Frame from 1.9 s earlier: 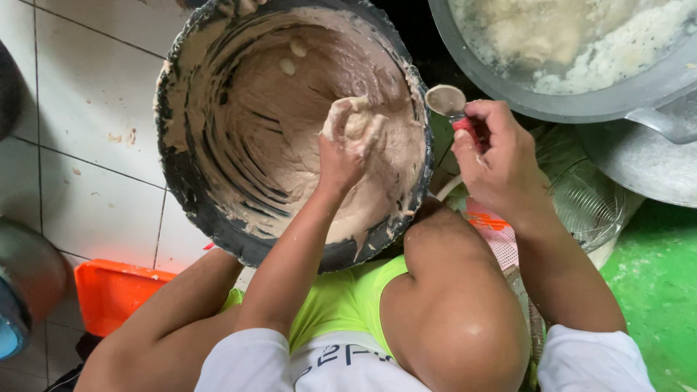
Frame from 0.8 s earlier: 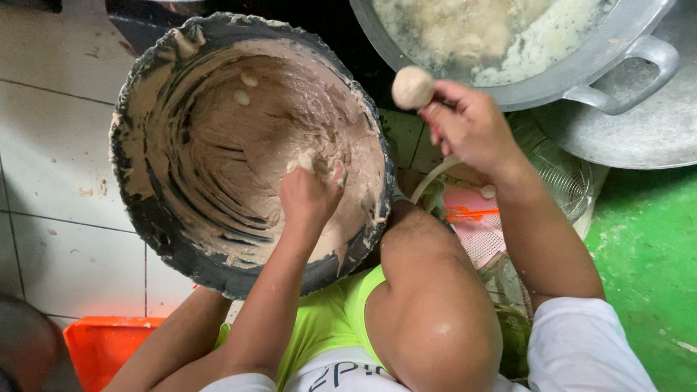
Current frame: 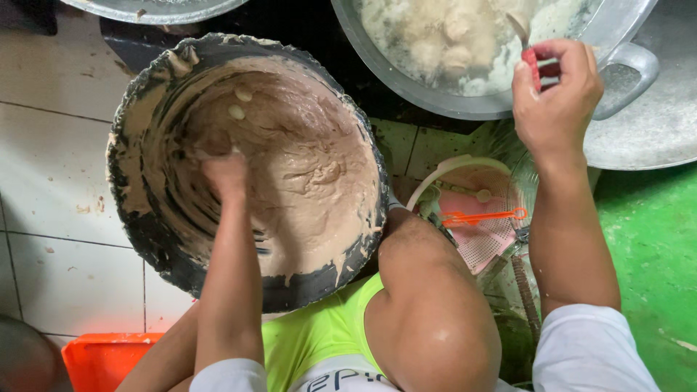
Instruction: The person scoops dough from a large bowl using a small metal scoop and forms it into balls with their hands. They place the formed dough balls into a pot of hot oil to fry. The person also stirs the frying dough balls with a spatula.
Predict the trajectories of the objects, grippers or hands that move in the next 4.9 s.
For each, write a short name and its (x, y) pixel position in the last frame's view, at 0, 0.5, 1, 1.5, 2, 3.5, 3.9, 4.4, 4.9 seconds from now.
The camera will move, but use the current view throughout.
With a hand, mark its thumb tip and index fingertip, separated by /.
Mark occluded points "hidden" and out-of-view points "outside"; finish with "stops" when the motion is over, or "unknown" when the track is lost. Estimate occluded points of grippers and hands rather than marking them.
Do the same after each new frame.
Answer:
small metal scoop with red handle: (525, 46) (502, 100) (484, 122) (373, 139) (357, 165) outside (426, 103) (416, 121) (368, 129)
pale dough ball: hidden hidden hidden (324, 153) (338, 160) hidden hidden hidden hidden
left hand: (237, 139)/(221, 141) (277, 124)/(266, 129) (307, 133)/(295, 128) (350, 148)/(325, 133) (353, 160)/(345, 153) (232, 124)/(205, 129) (301, 125)/(294, 129) (300, 113)/(284, 106) (347, 143)/(320, 125)
right hand: (526, 71)/(534, 57) (485, 105)/(488, 99) (460, 115)/(458, 114) (387, 154)/(381, 127) (369, 176)/(350, 151) outside (437, 125)/(443, 112) (424, 140)/(427, 120) (381, 149)/(376, 123)

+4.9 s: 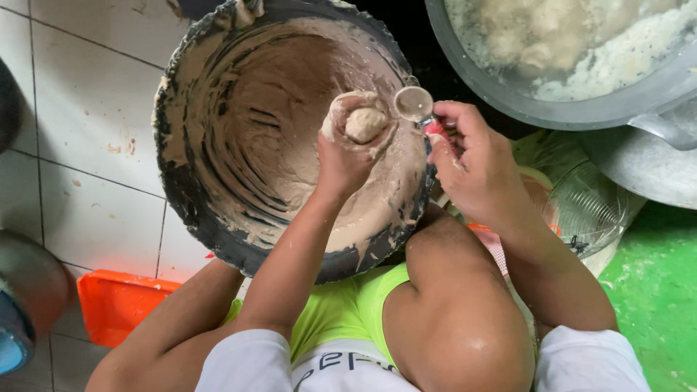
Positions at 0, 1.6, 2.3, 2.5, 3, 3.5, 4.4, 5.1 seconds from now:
small metal scoop with red handle: (424, 115) (582, 65) (582, 109) (549, 106) (370, 165) (368, 145) hidden hidden
left hand: (394, 126)/(370, 102) (344, 77)/(337, 61) (375, 160)/(350, 158) (365, 160)/(345, 157) (302, 162)/(299, 154) (303, 164)/(303, 148) (297, 162)/(302, 133) (298, 160)/(300, 146)
right hand: (433, 139)/(433, 110) (573, 97)/(578, 87) (555, 128)/(567, 128) (529, 122)/(544, 102) (380, 170)/(379, 157) (391, 146)/(393, 141) (393, 144)/(397, 139) (390, 136)/(393, 131)

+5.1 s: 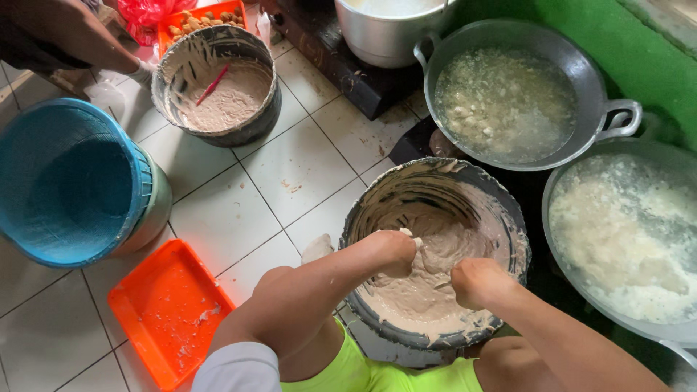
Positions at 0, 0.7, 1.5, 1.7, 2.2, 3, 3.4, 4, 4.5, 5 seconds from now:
small metal scoop with red handle: hidden hidden (431, 289) (430, 290) (440, 288) (457, 284) (462, 285) (470, 285) (450, 286) (431, 287)
left hand: (401, 265)/(403, 259) (399, 265)/(410, 250) (400, 272)/(405, 247) (400, 273)/(403, 248) (394, 274)/(402, 246) (388, 272)/(400, 244) (393, 274)/(400, 243) (394, 273)/(402, 242) (394, 271)/(403, 242) (393, 264)/(402, 245)
right hand: (470, 289)/(470, 289) (465, 286)/(464, 287) (459, 297)/(457, 293) (455, 298)/(454, 294) (433, 299)/(436, 295) (426, 300)/(424, 295) (431, 302)/(430, 297) (422, 302)/(434, 294) (427, 301)/(436, 292) (454, 295)/(450, 290)

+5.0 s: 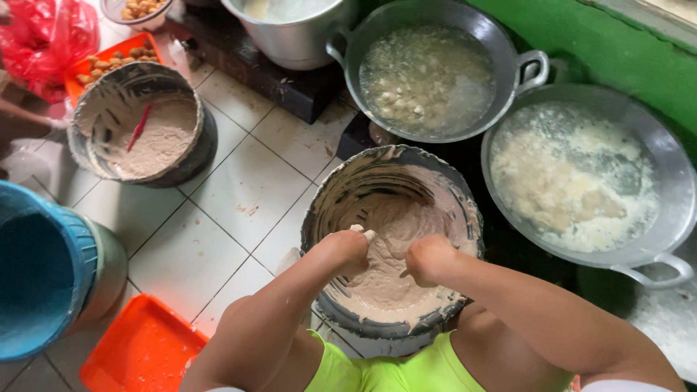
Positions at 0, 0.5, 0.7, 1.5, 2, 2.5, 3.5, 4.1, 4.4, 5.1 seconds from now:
right hand: (429, 274)/(424, 270) (433, 267)/(433, 266) (435, 265)/(434, 265) (435, 267)/(435, 266) (435, 267)/(435, 266) (433, 264)/(433, 262) (435, 261)/(436, 259) (434, 260)/(435, 258) (434, 260)/(436, 259) (431, 269)/(427, 265)

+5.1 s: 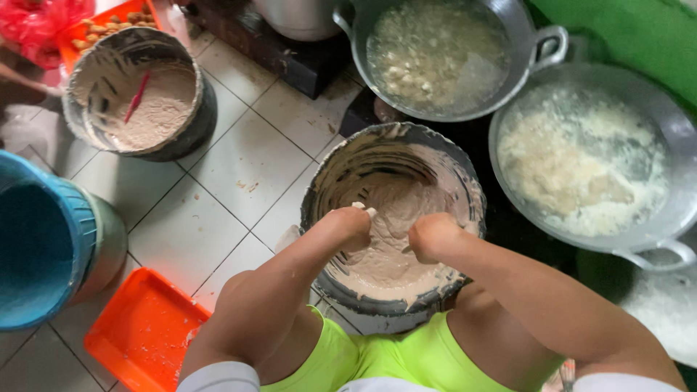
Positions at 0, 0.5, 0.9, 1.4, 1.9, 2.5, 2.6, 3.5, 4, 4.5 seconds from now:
small metal scoop with red handle: (408, 249) (442, 235) (441, 235) (441, 236) (443, 235) hidden hidden hidden hidden (328, 310)
left hand: (363, 236)/(368, 220) (350, 241)/(357, 219) (355, 242)/(359, 219) (353, 242)/(361, 218) (353, 242)/(362, 215) (367, 238)/(372, 212) (381, 227)/(381, 204) (385, 218)/(375, 211) (373, 203)/(355, 193) (361, 225)/(346, 217)
right hand: (431, 251)/(428, 247) (413, 260)/(410, 253) (415, 262)/(408, 254) (417, 263)/(410, 253) (414, 262)/(408, 253) (433, 250)/(431, 245) (435, 249)/(433, 244) (442, 246)/(442, 243) (450, 220)/(451, 220) (397, 320)/(411, 288)

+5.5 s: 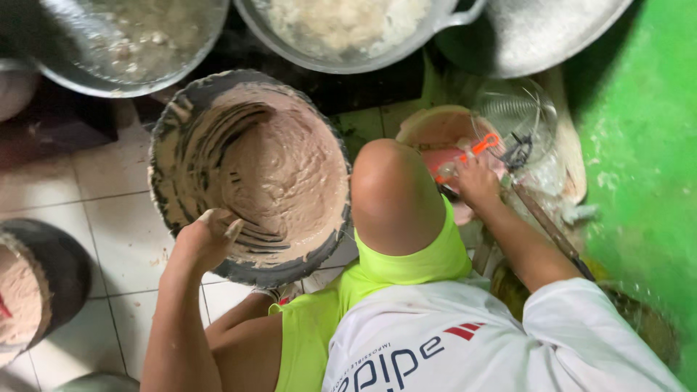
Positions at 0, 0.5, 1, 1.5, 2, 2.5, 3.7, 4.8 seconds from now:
small metal scoop with red handle: (465, 152) (485, 161) outside outside (230, 34) (178, 47) (231, 32) outside
orange plastic spatula: (468, 157) (417, 92) outside outside (243, 56) (187, 76) (248, 49) outside
left hand: (242, 222)/(228, 216) (256, 229)/(245, 222) (292, 234)/(271, 221) (302, 252)/(287, 262) (319, 267)/(307, 291) (324, 268)/(316, 293) (323, 268)/(314, 287) (330, 271)/(319, 295)
right hand: (456, 177)/(459, 162) (489, 162)/(495, 152) (371, 7)/outside outside (247, 49)/(256, 45) (195, 68)/(203, 66) (239, 35)/(249, 36) outside

